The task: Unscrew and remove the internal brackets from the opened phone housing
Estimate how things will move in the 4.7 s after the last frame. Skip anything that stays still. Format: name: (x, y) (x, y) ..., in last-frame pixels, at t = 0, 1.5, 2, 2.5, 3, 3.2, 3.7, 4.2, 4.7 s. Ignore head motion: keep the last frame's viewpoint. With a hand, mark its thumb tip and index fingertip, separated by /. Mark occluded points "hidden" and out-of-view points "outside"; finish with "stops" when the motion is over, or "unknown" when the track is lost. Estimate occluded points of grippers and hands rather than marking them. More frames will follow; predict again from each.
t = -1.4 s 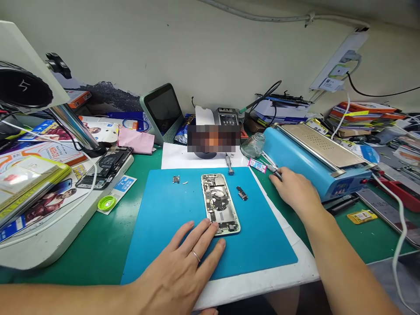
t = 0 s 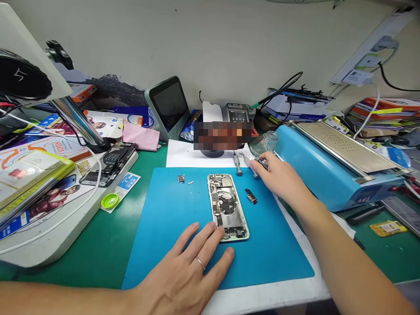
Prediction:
gray precision screwdriver: (257, 163) (262, 221) (256, 225) (255, 226) (257, 223) (258, 224) (273, 222) (276, 239) (276, 247)
left hand: (215, 286)/(232, 249) outside/(233, 252) outside/(232, 251) outside/(233, 252) outside/(233, 252) outside/(233, 252) (228, 295)/(236, 272) (220, 243)/(225, 251) (220, 246)/(228, 251)
right hand: (252, 160)/(257, 162) (247, 225)/(268, 205) (244, 229)/(261, 210) (242, 229)/(257, 211) (244, 227)/(262, 210) (245, 228)/(264, 211) (256, 224)/(288, 209) (262, 238)/(307, 228) (261, 244)/(309, 236)

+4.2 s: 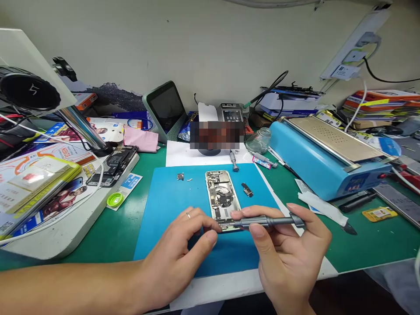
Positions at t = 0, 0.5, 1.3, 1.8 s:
gray precision screwdriver: (264, 221) (263, 228) (260, 231) (259, 233)
left hand: (216, 230)/(221, 238) (217, 233)/(224, 238) (216, 228)/(214, 247) (216, 229)/(214, 248)
right hand: (253, 222)/(288, 209) (252, 228)/(289, 215) (249, 232)/(282, 214) (247, 235)/(282, 215)

